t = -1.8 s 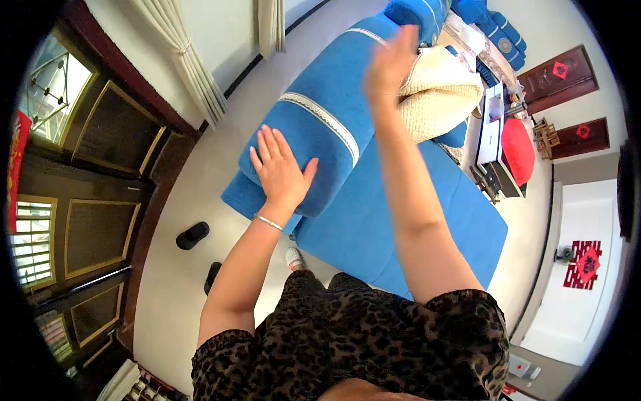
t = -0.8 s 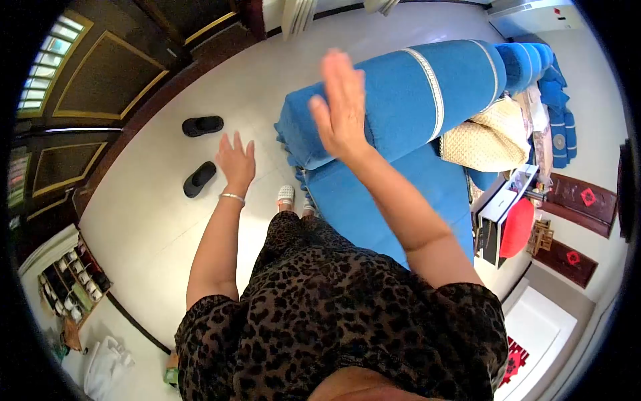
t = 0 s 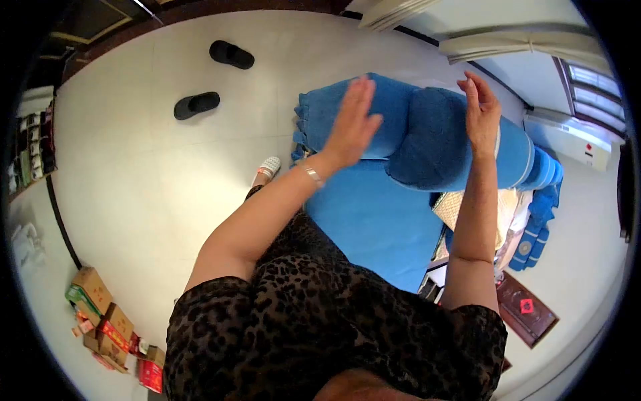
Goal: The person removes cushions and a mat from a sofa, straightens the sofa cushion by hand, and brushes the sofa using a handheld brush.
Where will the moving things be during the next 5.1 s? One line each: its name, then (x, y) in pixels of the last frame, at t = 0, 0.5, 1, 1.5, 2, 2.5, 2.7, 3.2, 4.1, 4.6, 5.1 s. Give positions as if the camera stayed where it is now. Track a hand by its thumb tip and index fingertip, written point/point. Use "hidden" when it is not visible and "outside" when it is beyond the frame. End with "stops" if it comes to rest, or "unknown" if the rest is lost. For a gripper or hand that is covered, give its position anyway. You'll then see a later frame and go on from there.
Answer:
left hand: (376, 119)/(368, 85) (347, 109)/(342, 92) (326, 110)/(320, 102) (302, 120)/(296, 117) (308, 130)/(300, 129) (334, 107)/(323, 89) (327, 122)/(323, 109) (428, 98)/(433, 79) (483, 157)/(499, 137) (480, 167)/(499, 140) (494, 152)/(497, 148)
right hand: (464, 84)/(461, 78) (466, 84)/(459, 85) (474, 101)/(476, 98) (495, 112)/(499, 107) (494, 116)/(496, 113) (464, 87)/(458, 87) (463, 88)/(455, 86) (548, 186)/(548, 181) (533, 157)/(528, 136) (511, 115)/(511, 115) (526, 147)/(526, 146)

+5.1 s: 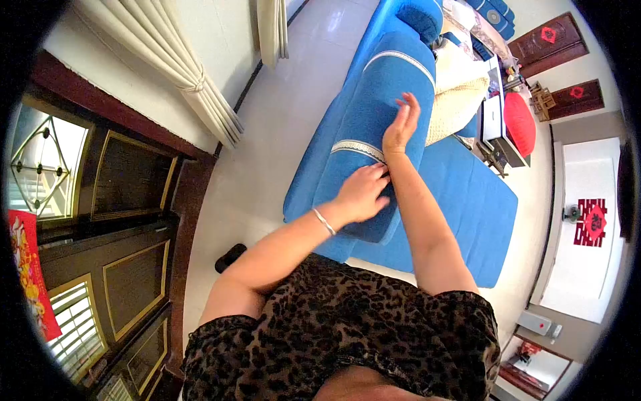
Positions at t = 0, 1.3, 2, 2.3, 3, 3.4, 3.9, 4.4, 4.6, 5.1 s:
left hand: (390, 199)/(390, 176) (437, 68)/(440, 57) (432, 68)/(436, 58) (433, 70)/(438, 61) (434, 70)/(439, 62) (431, 86)/(436, 80) (421, 176)/(429, 173) stops
right hand: (405, 106)/(403, 96) (405, 105)/(412, 99) (443, 100)/(448, 102) (451, 94)/(458, 100) (440, 108)/(442, 110) (420, 185)/(418, 184) (415, 233)/(423, 232) (434, 244)/(438, 239) (383, 231)/(382, 226) (375, 233)/(379, 233)

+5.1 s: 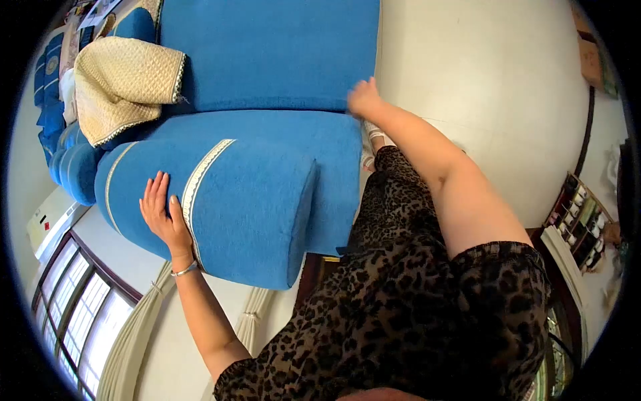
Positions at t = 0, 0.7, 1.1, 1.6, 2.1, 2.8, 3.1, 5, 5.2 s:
left hand: (174, 198)/(167, 177) (171, 188)/(164, 170) (205, 145)/(186, 135) (209, 140)/(195, 131) (211, 131)/(199, 123) (172, 68)/(144, 76) (230, 104)/(216, 107) (233, 71)/(223, 81) (234, 72)/(223, 82)
right hand: (314, 112)/(316, 91) (260, 126)/(264, 117) (210, 134)/(210, 125) (193, 112)/(194, 97) (245, 92)/(230, 88) outside outside outside outside

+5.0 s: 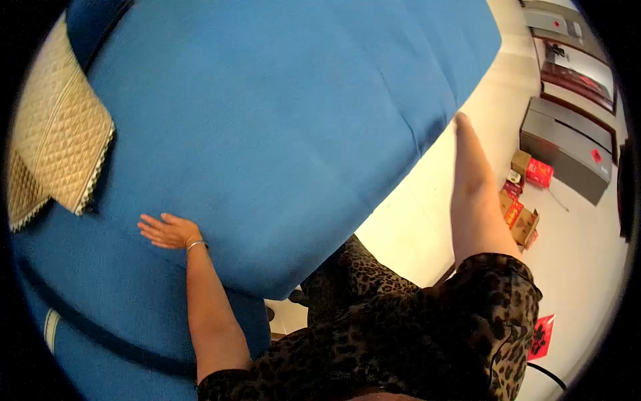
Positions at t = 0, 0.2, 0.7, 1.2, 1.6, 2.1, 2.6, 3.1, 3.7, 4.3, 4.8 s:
blue sofa seat cover: (280, 110) (280, 110) (280, 110) (280, 110) (299, 163) (297, 193) (286, 186) (284, 183) (292, 189) (279, 172) (272, 165)
left hand: (161, 214)/(141, 215) (161, 213)/(142, 215) (161, 213)/(142, 216) (277, 294)/(261, 296) (273, 286)/(268, 288) (274, 291)/(272, 291) (278, 281)/(276, 285) (276, 282)/(276, 284) (274, 282)/(272, 283) (273, 278)/(272, 280) (270, 278)/(268, 279)
right hand: (441, 103)/(445, 99) (441, 108)/(456, 108) (467, 149)/(478, 151) (324, 297)/(317, 291) (365, 182)/(375, 167) (315, 285)/(307, 279) (271, 288)/(268, 283) (267, 283)/(266, 279) (268, 285)/(264, 282) (315, 209)/(320, 194) (308, 274)/(301, 261)

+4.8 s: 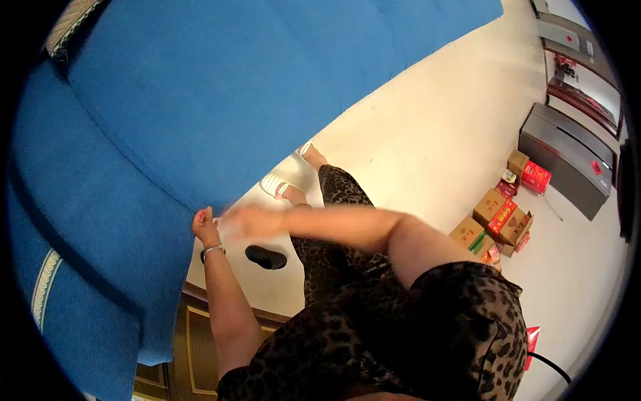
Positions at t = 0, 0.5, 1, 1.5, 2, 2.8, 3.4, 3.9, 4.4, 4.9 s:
blue sofa seat cover: (230, 65) (231, 58) (230, 62) outside stops
left hand: (209, 208)/(207, 210) (208, 208)/(206, 212) (206, 211)/(205, 213) (221, 124)/(187, 119) unknown
right hand: (239, 186)/(231, 163) (234, 208)/(233, 195) (318, 59)/(325, 49) (306, 140)/(300, 138) (303, 216)/(293, 209) outside outside outside outside (469, 8)/(478, 9)

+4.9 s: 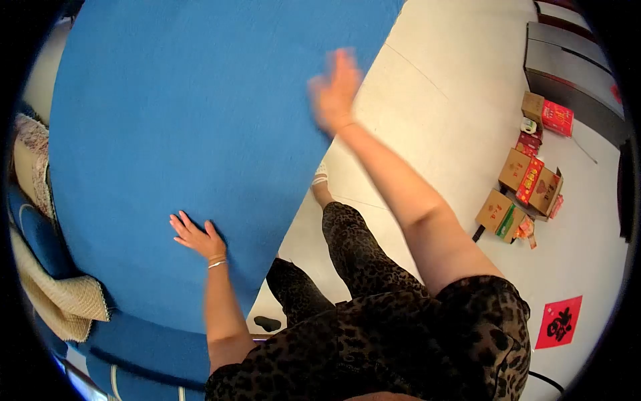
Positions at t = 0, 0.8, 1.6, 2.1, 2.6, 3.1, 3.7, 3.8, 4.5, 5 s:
left hand: (207, 215)/(181, 208) (191, 156)/(163, 151) (196, 157)/(168, 149) (195, 157)/(170, 150) (195, 159)/(172, 154) (190, 160)/(165, 155) outside outside outside outside
right hand: (316, 85)/(336, 61) (186, 97)/(179, 86) (136, 119)/(136, 117) (383, 56)/(393, 61) (137, 177)/(116, 163) outside outside outside outside (405, 8)/(400, 21)

